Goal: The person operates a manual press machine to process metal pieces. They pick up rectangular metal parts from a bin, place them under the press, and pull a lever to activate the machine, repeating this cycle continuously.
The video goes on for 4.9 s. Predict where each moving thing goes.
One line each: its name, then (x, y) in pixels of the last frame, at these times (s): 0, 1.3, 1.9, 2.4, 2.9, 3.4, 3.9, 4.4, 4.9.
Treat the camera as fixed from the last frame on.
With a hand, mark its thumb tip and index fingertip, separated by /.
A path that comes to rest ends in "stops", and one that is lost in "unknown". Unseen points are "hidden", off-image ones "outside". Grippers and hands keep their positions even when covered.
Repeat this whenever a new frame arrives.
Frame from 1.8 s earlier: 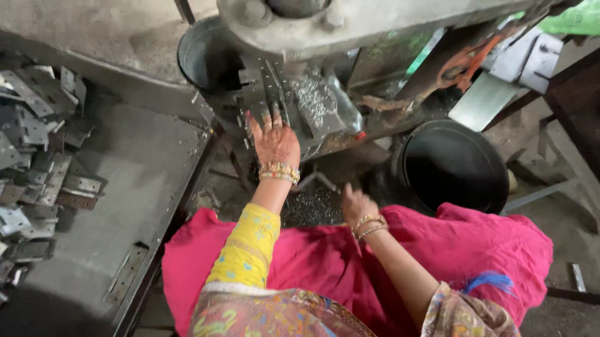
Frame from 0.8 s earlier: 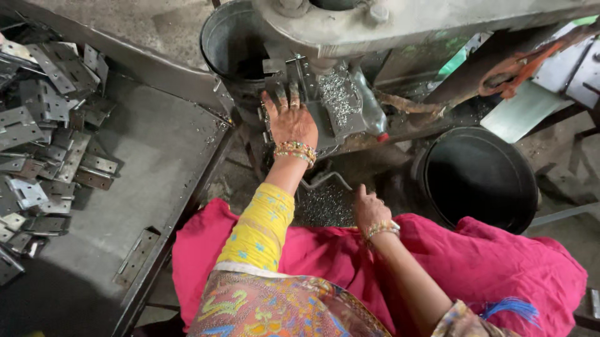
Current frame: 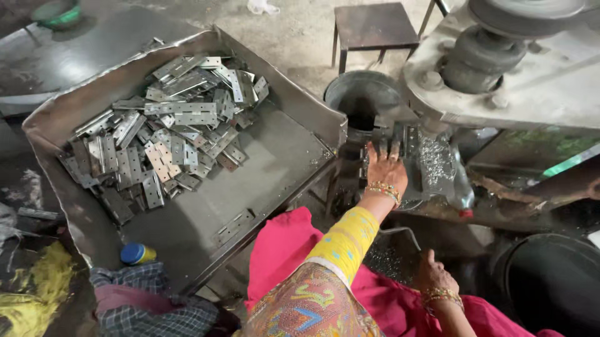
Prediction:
bent metal lever handle: (409, 230) (411, 223) (414, 220) (420, 221) (415, 218) (407, 216) (403, 224) (412, 232) (412, 229)
left hand: (400, 167)/(398, 157) (404, 192)/(394, 178) (400, 191)/(398, 174) (400, 193)/(397, 175) (399, 193)/(396, 178) (395, 184)/(390, 165) (391, 171)/(394, 153) (405, 177)/(402, 165) (405, 180)/(403, 168)
right hand: (422, 269)/(432, 251) (431, 264)/(441, 256) (437, 261)/(450, 253) (438, 259)/(452, 255) (436, 259)/(452, 256) (435, 255)/(440, 251) (431, 262)/(433, 263) (439, 270)/(441, 271) (435, 269)/(440, 265)

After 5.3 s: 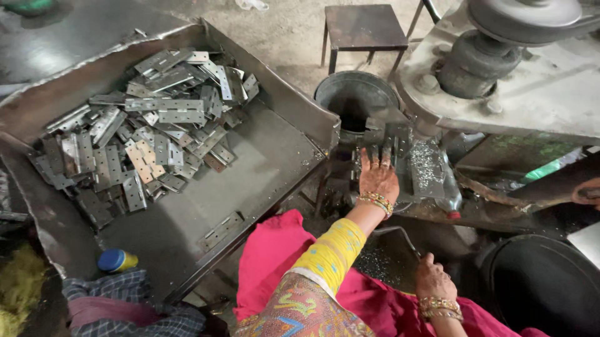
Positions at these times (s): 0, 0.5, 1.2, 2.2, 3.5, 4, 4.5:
steel hinge: (221, 231) (221, 231) (221, 231) (221, 231) (222, 181) (226, 174) (384, 216)
left hand: (394, 173)/(390, 161) (393, 175)/(390, 163) (390, 171)/(386, 162) (339, 188)/(338, 169) (211, 189)/(209, 191) (214, 180)/(212, 182) (368, 228)/(367, 214)
right hand: (427, 265)/(429, 262) (423, 261)/(429, 261) (413, 278)/(419, 262) (417, 257)/(424, 252) (411, 260)/(425, 252) (408, 260)/(423, 252) (404, 243)/(418, 230)

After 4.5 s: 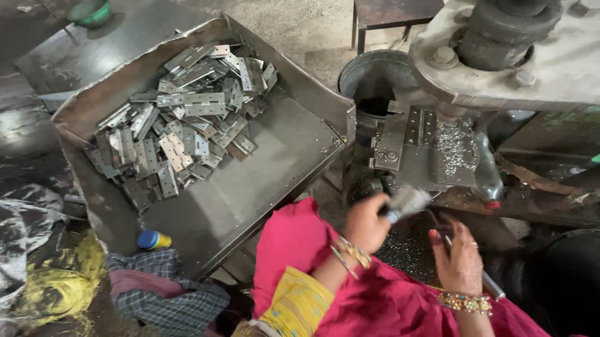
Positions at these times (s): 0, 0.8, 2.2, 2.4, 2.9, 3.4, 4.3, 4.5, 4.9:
steel hinge: (406, 203) (447, 233) (417, 127) (416, 124) (418, 126) (417, 119) (421, 116) (422, 140) (435, 141)
left hand: (391, 216)/(389, 202) (418, 255)/(437, 245) (414, 158)/(414, 139) (418, 166)/(406, 152) (412, 161)/(411, 144) (412, 150)/(409, 140) (412, 136)/(413, 127) (415, 175)/(406, 156) (411, 175)/(415, 152)
right hand: (431, 231)/(449, 217) (469, 236)/(466, 227) (451, 245)/(452, 242) (453, 243)/(456, 239) (447, 252)/(453, 243) (448, 249)/(454, 243) (439, 250)/(448, 234) (449, 248)/(457, 234) (445, 250)/(453, 235)

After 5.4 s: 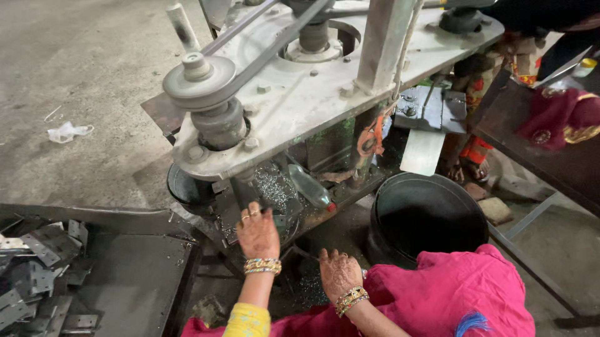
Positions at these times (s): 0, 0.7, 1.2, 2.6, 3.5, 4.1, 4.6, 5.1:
steel hinge: (247, 197) (234, 203) (236, 208) (229, 196) stops
left hand: (268, 217)/(267, 213) (255, 235)/(249, 214) (286, 241)/(279, 226) (254, 220)/(247, 211) (252, 223)/(244, 214) (252, 219)/(248, 209) (247, 217)/(244, 206) (249, 209)/(246, 200)
right hand: (328, 266)/(327, 254) (321, 266)/(324, 255) (320, 268)/(322, 249) (328, 259)/(328, 250) (335, 276)/(328, 250) (330, 267)/(328, 253) (331, 269)/(329, 249) (335, 284)/(327, 255)

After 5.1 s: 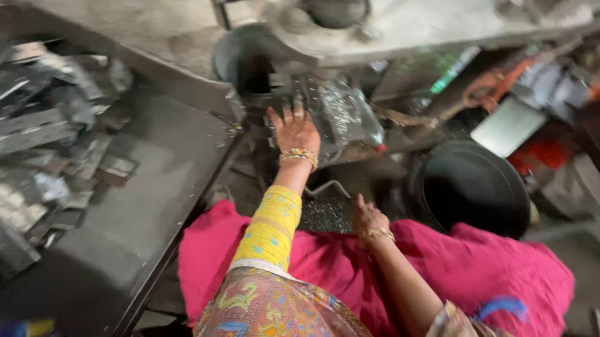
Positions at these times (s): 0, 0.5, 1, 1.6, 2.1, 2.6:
steel hinge: (112, 169) hidden hidden hidden (156, 171) (183, 176)
left hand: (309, 120)/(306, 109) (140, 162)/(116, 154) (146, 189)/(120, 182) (137, 168)/(90, 160) (175, 172)/(164, 172) (171, 171)/(143, 179)
right hand: (359, 222)/(360, 195) (363, 205)/(369, 197) (359, 207)/(368, 197) (364, 206)/(371, 194) (358, 204)/(368, 197) (365, 198)/(365, 200)

